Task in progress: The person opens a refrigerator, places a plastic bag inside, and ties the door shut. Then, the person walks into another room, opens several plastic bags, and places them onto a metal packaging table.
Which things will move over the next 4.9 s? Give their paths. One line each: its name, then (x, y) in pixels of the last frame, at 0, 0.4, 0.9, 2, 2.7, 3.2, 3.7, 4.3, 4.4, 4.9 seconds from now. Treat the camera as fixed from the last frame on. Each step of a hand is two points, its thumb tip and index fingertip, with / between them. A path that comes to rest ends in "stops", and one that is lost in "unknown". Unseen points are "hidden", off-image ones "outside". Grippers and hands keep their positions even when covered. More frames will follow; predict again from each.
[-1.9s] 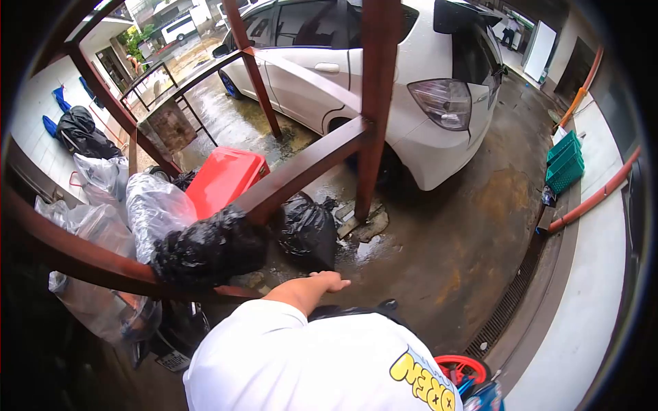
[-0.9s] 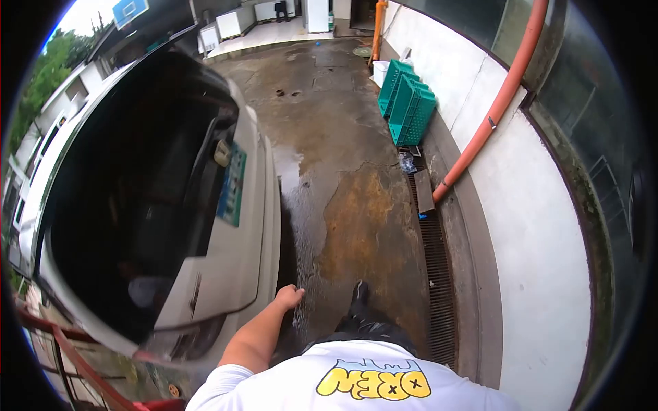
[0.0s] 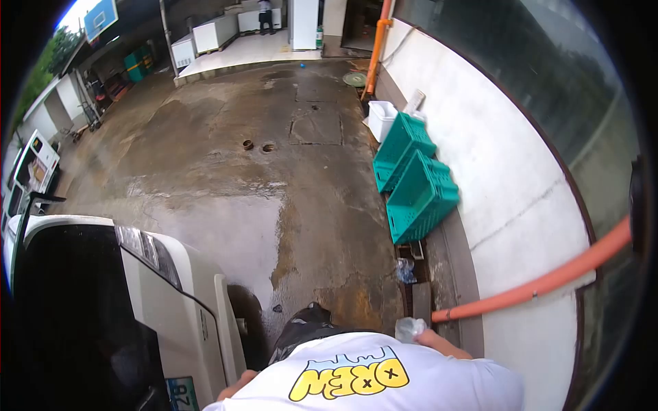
clear plastic bag: (409, 330) (393, 226) (368, 133) (314, 46) (294, 30) (290, 33) (284, 29) (282, 23) (282, 21) (274, 16)
clear plastic bag: (409, 330) (393, 226) (368, 133) (312, 46) (290, 35) (284, 38) (282, 31) (282, 23) (282, 21) (274, 16)
left hand: (262, 371)/(255, 376) (271, 200)/(258, 197) (275, 150)/(267, 157) (312, 46)/(313, 48) (289, 34)/(289, 35) (283, 38)/(283, 38) (282, 30)/(282, 31) (282, 21)/(282, 22) (282, 22)/(282, 23) (273, 15)/(274, 15)
right hand: (412, 338)/(416, 339) (387, 251)/(391, 254) (370, 134)/(372, 136) (314, 46)/(316, 48) (295, 29)/(296, 30) (291, 32)/(291, 32) (284, 28)/(283, 28) (283, 22)/(282, 22) (281, 21)/(281, 20) (273, 17)/(273, 18)

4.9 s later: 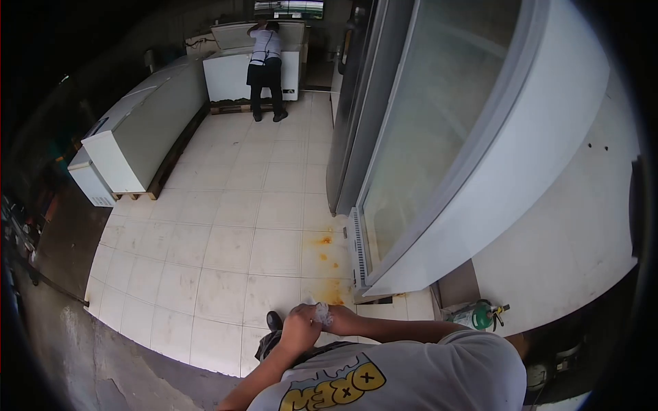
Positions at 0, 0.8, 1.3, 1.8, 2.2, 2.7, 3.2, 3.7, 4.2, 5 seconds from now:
clear plastic bag: (323, 315) (274, 150) (268, 120) (279, 90) (302, 79) (307, 82) (297, 85) (303, 80) (300, 90) (302, 89)
clear plastic bag: (323, 315) (274, 150) (268, 120) (279, 90) (302, 79) (307, 82) (297, 85) (303, 80) (300, 90) (302, 89)
green cord: hidden hidden hidden (346, 42) (346, 42) (350, 45) (356, 46) (358, 51) (357, 64) (354, 80)
left hand: (318, 318)/(318, 309) (270, 147)/(270, 151) (252, 100)/(252, 104) (277, 68)/(277, 70) (312, 60)/(314, 60) (344, 42)/(344, 45) (347, 39)/(348, 38) (343, 41)/(345, 40) (342, 48)/(342, 48) (315, 84)/(319, 87)
right hand: (314, 324)/(312, 312) (265, 164)/(265, 161) (268, 121)/(270, 121) (281, 88)/(285, 90) (303, 77)/(305, 79) (308, 81)/(311, 82) (298, 84)/(299, 86) (304, 79)/(305, 81) (302, 89)/(303, 92) (301, 88)/(302, 91)

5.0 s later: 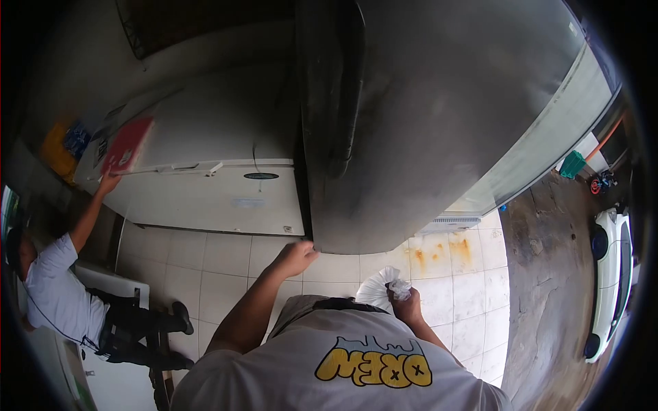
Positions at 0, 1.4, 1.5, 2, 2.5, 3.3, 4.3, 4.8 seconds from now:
clear plastic bag: (379, 288) hidden hidden (358, 287) (336, 236) (390, 216) (362, 46) (349, 54)
clear plastic bag: (379, 288) hidden hidden (359, 286) (338, 231) (395, 211) (380, 55) (378, 86)
gray refrigerator door: (437, 118) (529, 229) (532, 242) (522, 254) stops
food container with pink lid: hidden (408, 63) (408, 63) (408, 63) (419, 62) (433, 61) (426, 64) (426, 64)
left hand: (319, 255)/(310, 246) (452, 402)/(468, 379) (427, 389)/(431, 377) (341, 296)/(339, 270) (339, 234)/(342, 215) (422, 70)/(406, 53) (349, 113)/(329, 89) (390, 107)/(370, 76)
right hand: (388, 288)/(390, 286) (390, 357)/(390, 353) (389, 356)/(389, 350) (364, 288)/(365, 282) (343, 231)/(342, 221) (400, 208)/(399, 201) (394, 27)/(396, 23) (380, 65)/(378, 63)

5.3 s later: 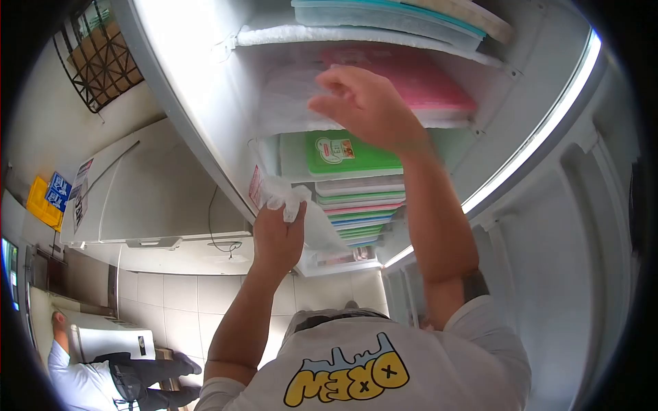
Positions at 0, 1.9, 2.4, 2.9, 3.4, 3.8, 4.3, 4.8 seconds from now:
clear plastic bag: (303, 218) (294, 91) (294, 91) (294, 91) hidden hidden hidden hidden
gray refrigerator door: (550, 257) (550, 257) (517, 279) (448, 357) (416, 204) (404, 163) stops
green cord: (211, 218) (221, 185) (162, 191) (199, 220) (262, 263) (316, 200) (298, 175) (271, 183)
left hand: (303, 207)/(300, 202) (213, 238)/(211, 241) (149, 293)/(165, 286) (219, 370)/(229, 362) (246, 404)/(252, 396) (355, 295)/(358, 288) (243, 246)/(230, 224) (251, 243)/(252, 231)
right hand: (318, 104)/(318, 72) (379, 310)/(381, 309) (495, 377)/(498, 370) (408, 406)/(411, 396) (275, 278)/(294, 244) (304, 267)/(296, 256) (283, 232)/(269, 217) (272, 269)/(234, 238)

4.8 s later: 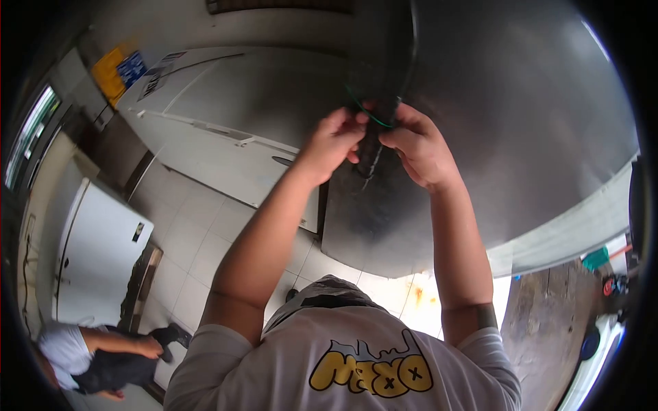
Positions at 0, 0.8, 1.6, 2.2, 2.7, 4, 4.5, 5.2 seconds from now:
green cord: (374, 116) (328, 115) hidden hidden hidden hidden hidden hidden
left hand: (363, 126)/(366, 120) (332, 99)/(345, 103) (340, 90)/(344, 95) (337, 88)/(347, 96) (357, 111)/(365, 88) (315, 90)/(331, 92) (398, 133)/(407, 132) (367, 97)/(384, 101)
right hand: (386, 133)/(368, 103) (326, 83)/(317, 78) (339, 86)/(298, 51) (341, 106)/(325, 91) (329, 113)/(331, 106) (345, 136)/(361, 127) (339, 84)/(345, 54) (328, 86)/(337, 76)

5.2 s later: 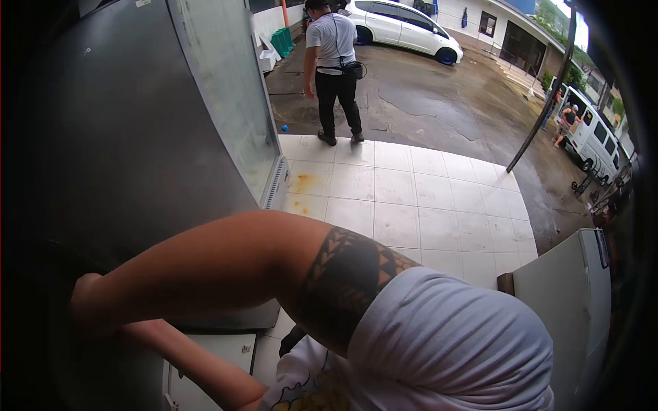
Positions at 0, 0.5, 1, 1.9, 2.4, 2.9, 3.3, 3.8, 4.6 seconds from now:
left hand: (108, 292)/(111, 278) (107, 301)/(114, 284) (114, 303)/(110, 298) (117, 302)/(120, 290) (141, 304)/(148, 308) (232, 211)/(236, 214) (300, 246)/(296, 255) (306, 118)/(302, 123) (298, 105)/(294, 110)
right hand: (105, 320)/(98, 312) (111, 321)/(105, 319) (122, 327)/(109, 326) (113, 322)/(106, 319) (369, 235)/(367, 235) (367, 193)/(366, 192) (351, 148)/(352, 147) (405, 150)/(409, 154) (352, 84)/(356, 87)

